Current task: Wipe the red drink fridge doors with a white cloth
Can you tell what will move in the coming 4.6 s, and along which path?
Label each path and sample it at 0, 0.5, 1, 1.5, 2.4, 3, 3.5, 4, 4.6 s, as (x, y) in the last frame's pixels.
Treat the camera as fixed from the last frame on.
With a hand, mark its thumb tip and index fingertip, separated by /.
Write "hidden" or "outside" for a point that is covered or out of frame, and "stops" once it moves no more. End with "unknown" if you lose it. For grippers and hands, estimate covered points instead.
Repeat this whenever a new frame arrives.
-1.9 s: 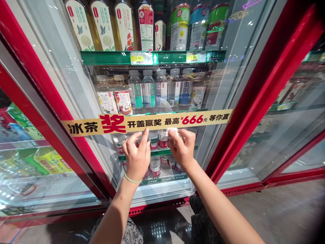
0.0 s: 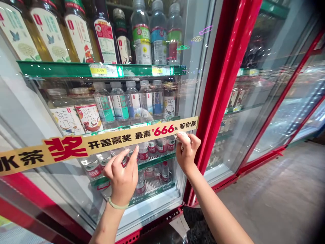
small white cloth: (184, 138) (185, 135) (195, 131) (191, 135) (197, 130) (180, 134) (189, 129) (195, 132) (198, 129)
left hand: (133, 160)/(138, 148) (138, 159)/(140, 148) (142, 158)/(147, 147) (142, 159)/(148, 148) (147, 164)/(149, 153) stops
right hand: (181, 142)/(176, 133) (185, 140)/(182, 131) (190, 139)/(190, 127) (188, 143)/(190, 130) (194, 140)/(194, 126) (184, 143)/(180, 132) (185, 142)/(184, 129) (191, 144)/(193, 127) (194, 147)/(195, 128)

